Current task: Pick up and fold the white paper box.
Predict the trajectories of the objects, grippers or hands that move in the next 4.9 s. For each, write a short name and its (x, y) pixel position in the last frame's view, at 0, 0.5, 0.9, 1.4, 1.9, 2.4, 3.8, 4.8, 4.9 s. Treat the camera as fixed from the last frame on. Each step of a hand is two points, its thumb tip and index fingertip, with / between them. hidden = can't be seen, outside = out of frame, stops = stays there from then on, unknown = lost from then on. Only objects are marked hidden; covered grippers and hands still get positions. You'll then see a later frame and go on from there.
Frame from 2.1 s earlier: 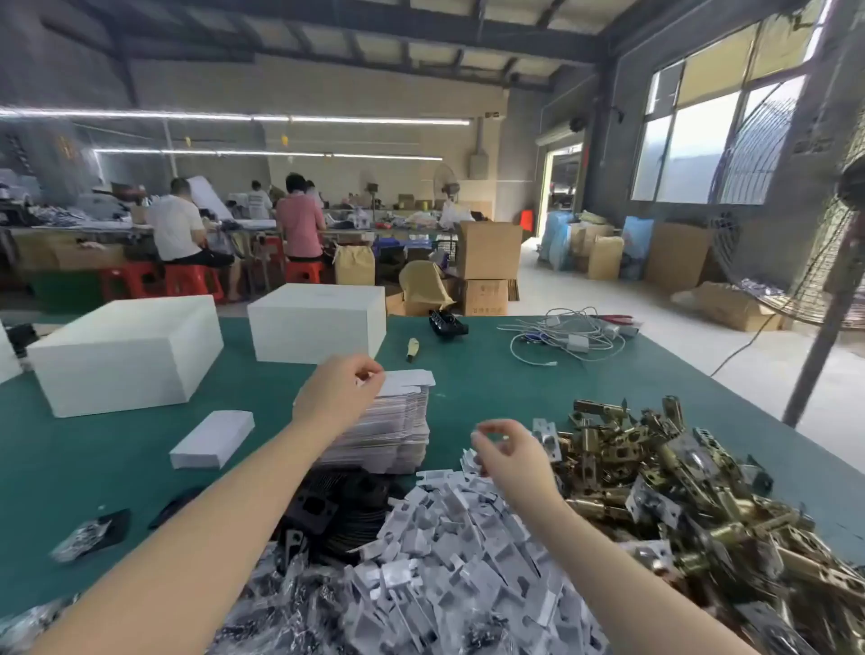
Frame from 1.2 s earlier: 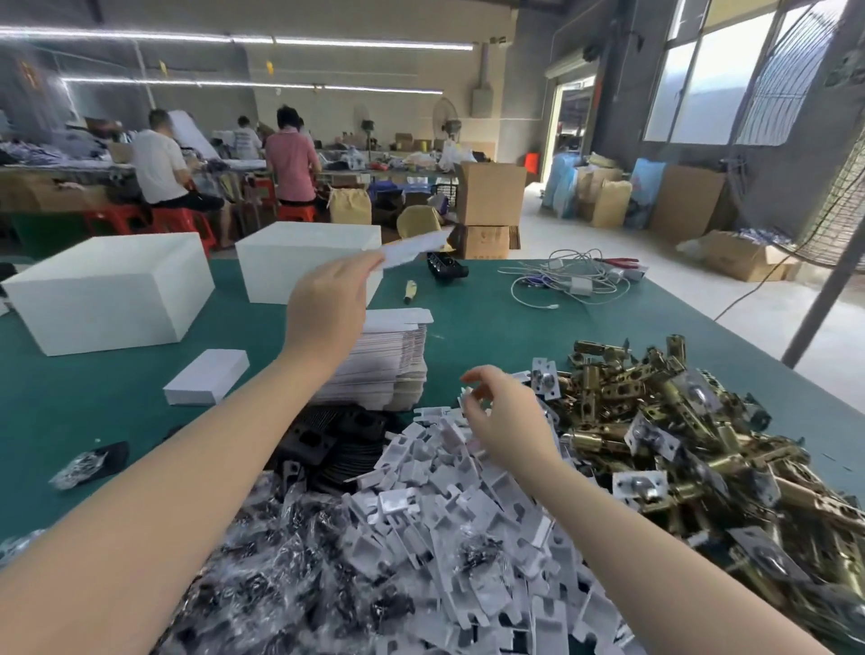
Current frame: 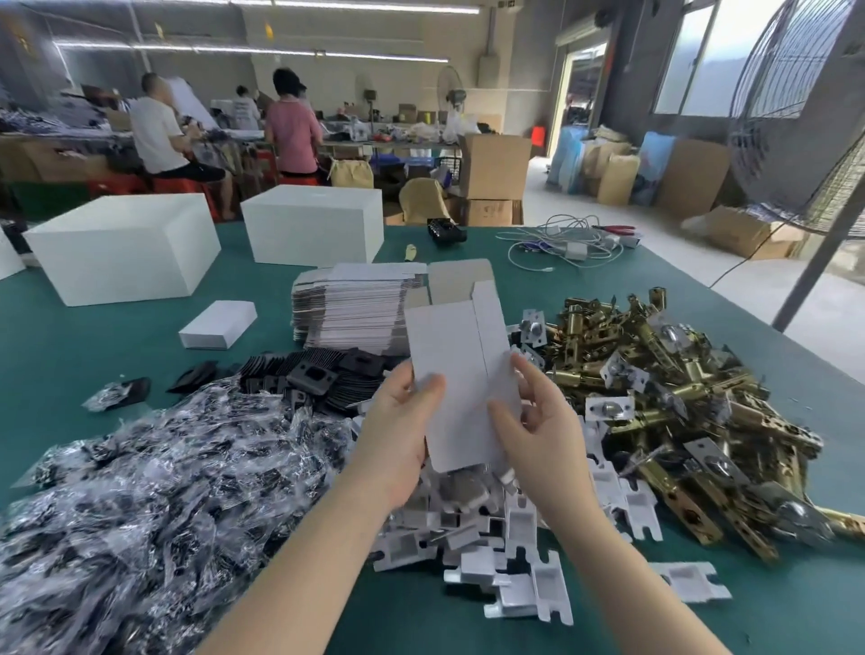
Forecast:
white paper box: (462, 371) (465, 369) (468, 368) (438, 390) (428, 409) (464, 345) (488, 315) (454, 345) (454, 344)
left hand: (440, 373)/(450, 355) (446, 354)/(459, 337) (453, 354)/(472, 325) (465, 353)/(503, 374) (472, 381)/(506, 343) (470, 394)/(486, 299) (475, 346)/(488, 310) (436, 312)/(440, 304) (450, 325)/(443, 307)
right hand: (492, 396)/(512, 347) (460, 363)/(497, 296) (493, 338)/(518, 351) (463, 335)/(479, 355) (452, 347)/(479, 363) (457, 347)/(453, 351) (471, 334)/(485, 310) (477, 322)/(464, 325) (477, 322)/(465, 319)

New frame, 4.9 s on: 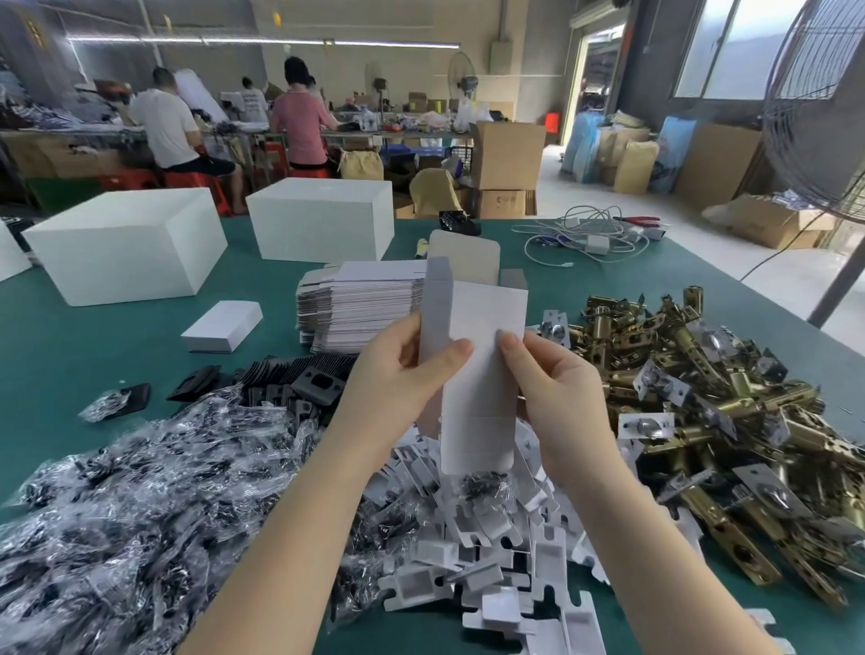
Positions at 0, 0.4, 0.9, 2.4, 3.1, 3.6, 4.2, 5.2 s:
white paper box: (474, 358) (467, 369) (465, 397) (476, 447) (478, 454) (474, 460) (481, 468) (466, 465)
left hand: (470, 338)/(462, 315) (446, 341)/(458, 324) (445, 358)/(434, 286) (451, 353)/(435, 334) (460, 357)/(467, 353) (466, 364)/(467, 364) (475, 399)/(472, 346) (458, 378)/(462, 362)
right hand: (500, 333)/(487, 329) (497, 337)/(494, 299) (482, 350)/(497, 290) (489, 355)/(486, 334) (487, 358)/(484, 356) (493, 363)/(481, 363) (486, 355)/(484, 359) (480, 374)/(472, 370)

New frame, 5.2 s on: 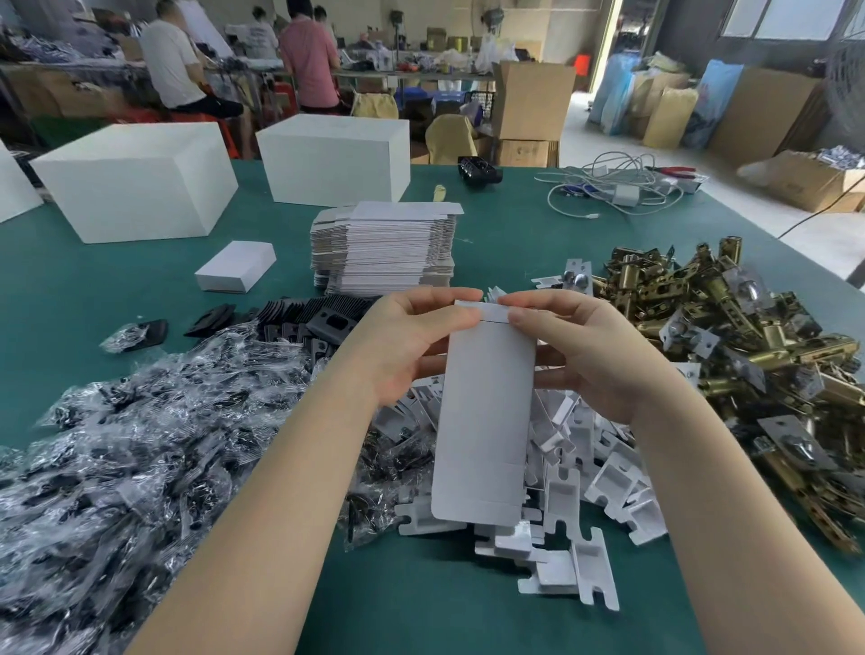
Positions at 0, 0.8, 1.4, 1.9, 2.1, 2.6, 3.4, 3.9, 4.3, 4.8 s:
white paper box: (485, 402) (488, 414) (493, 427) (502, 408) (506, 397) (519, 389) (529, 374) (477, 300) (500, 305) (503, 290)
left hand: (480, 317)/(485, 299) (476, 329)/(489, 315) (481, 344)/(495, 323) (493, 302)/(503, 294) (486, 285)/(496, 277) (496, 285)/(509, 276) (488, 286)/(500, 276) (411, 259)/(410, 245) (440, 248)/(464, 272) (500, 326)/(473, 225)
right hand: (504, 312)/(496, 307) (508, 316)/(512, 318) (521, 335)/(517, 326) (490, 299)/(492, 293) (487, 299)/(495, 268) (505, 285)/(508, 279) (533, 272)/(537, 269) (505, 322)/(518, 292) (534, 312)/(553, 247) (561, 276)/(571, 247)

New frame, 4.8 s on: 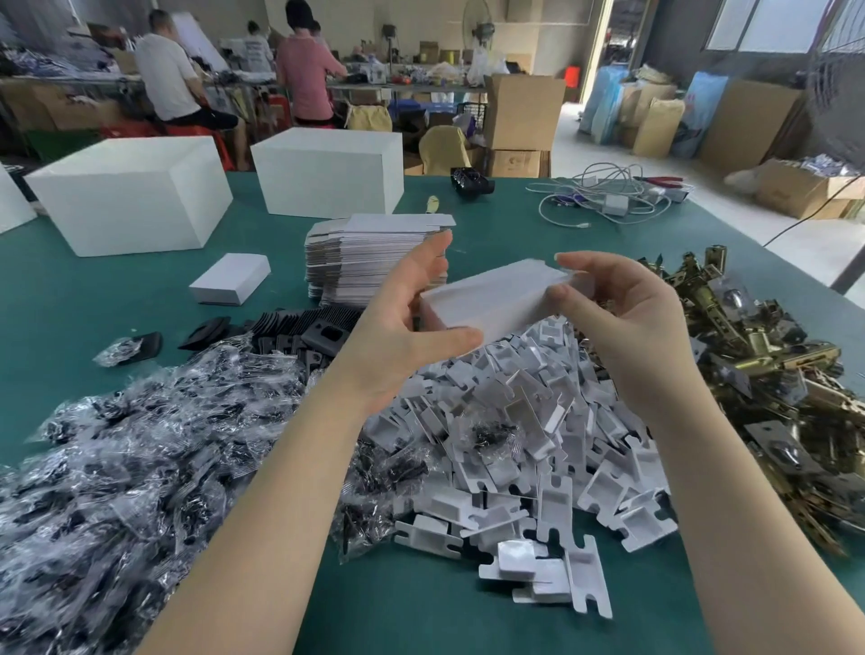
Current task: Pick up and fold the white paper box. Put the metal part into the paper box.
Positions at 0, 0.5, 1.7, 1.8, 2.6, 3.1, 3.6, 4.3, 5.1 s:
white paper box: (493, 303) (517, 320) (485, 333) (487, 334) (492, 334) (496, 336) (503, 337) (504, 311) (465, 319)
brass metal door latch: hidden hidden hidden hidden (624, 300) (625, 350) (641, 351) (606, 345) (607, 220)
left hand: (490, 338)/(463, 239) (495, 358)/(492, 267) (477, 331)/(455, 291) (478, 331)/(459, 287) (485, 332)/(468, 288) (490, 334)/(473, 287) (493, 326)/(477, 289) (473, 324)/(485, 286) (456, 303)/(421, 227)
right hand: (550, 288)/(559, 260) (531, 280)/(567, 241) (645, 290)/(642, 278) (633, 312)/(637, 309) (597, 308)/(620, 308) (617, 351)/(611, 331) (656, 362)/(647, 349) (612, 325)/(620, 322) (641, 197)/(651, 160)

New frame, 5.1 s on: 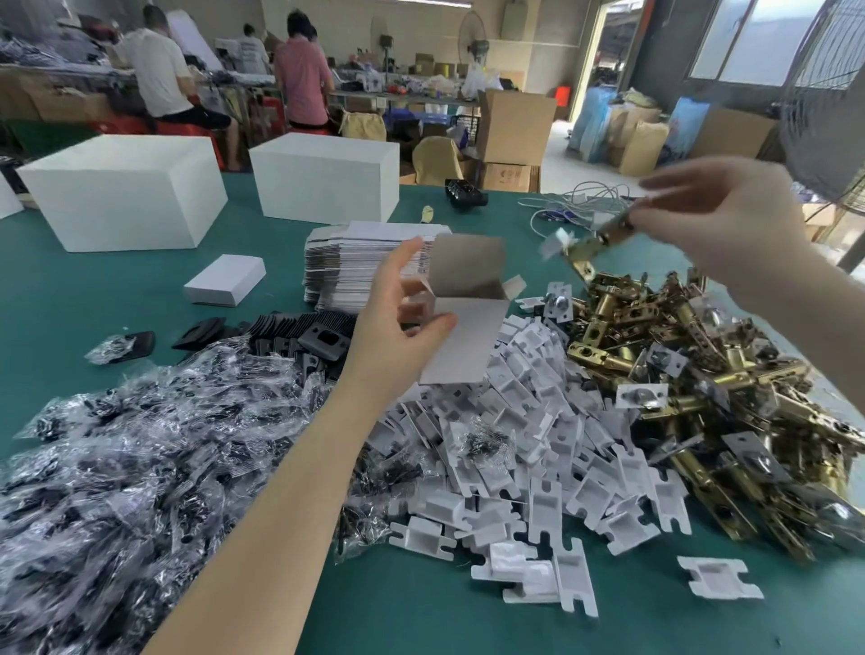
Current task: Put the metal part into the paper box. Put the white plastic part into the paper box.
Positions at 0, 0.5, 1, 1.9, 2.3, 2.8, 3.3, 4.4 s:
white paper box: (464, 327) (462, 342) (463, 336) (476, 332) (494, 336) (487, 341) (443, 299) (515, 368)
brass metal door latch: (599, 239) (489, 256) (527, 249) (633, 191) (542, 264) (494, 292) hidden hidden
left hand: (454, 312)/(425, 238) (459, 357)/(443, 319) (461, 351)/(448, 303) (468, 357)/(465, 317) (482, 375)/(482, 319) (483, 373)/(484, 322) (451, 330)/(431, 296) (486, 391)/(491, 347)
right hand: (631, 219)/(641, 185) (511, 234)/(498, 205) (553, 215)/(541, 186) (682, 184)/(693, 135) (596, 244)/(581, 206) (493, 295)/(471, 290) (574, 285)/(568, 250) (594, 312)/(591, 299)

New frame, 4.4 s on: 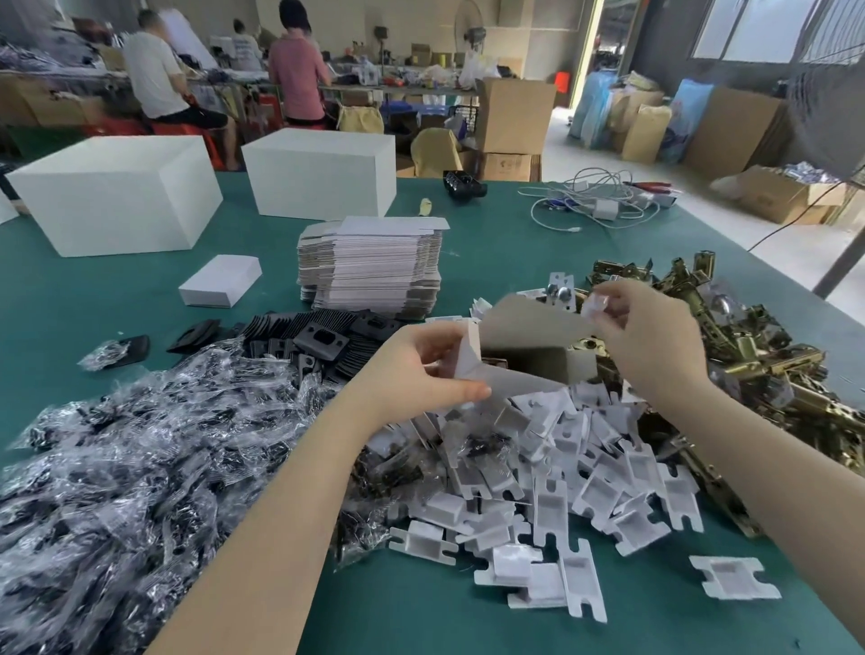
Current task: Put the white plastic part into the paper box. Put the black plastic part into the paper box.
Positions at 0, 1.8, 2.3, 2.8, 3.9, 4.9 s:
white paper box: (516, 365) hidden hidden (481, 358) (501, 353) (507, 360)
black plastic plate: (320, 340) hidden hidden (474, 275) (509, 301) (510, 309)

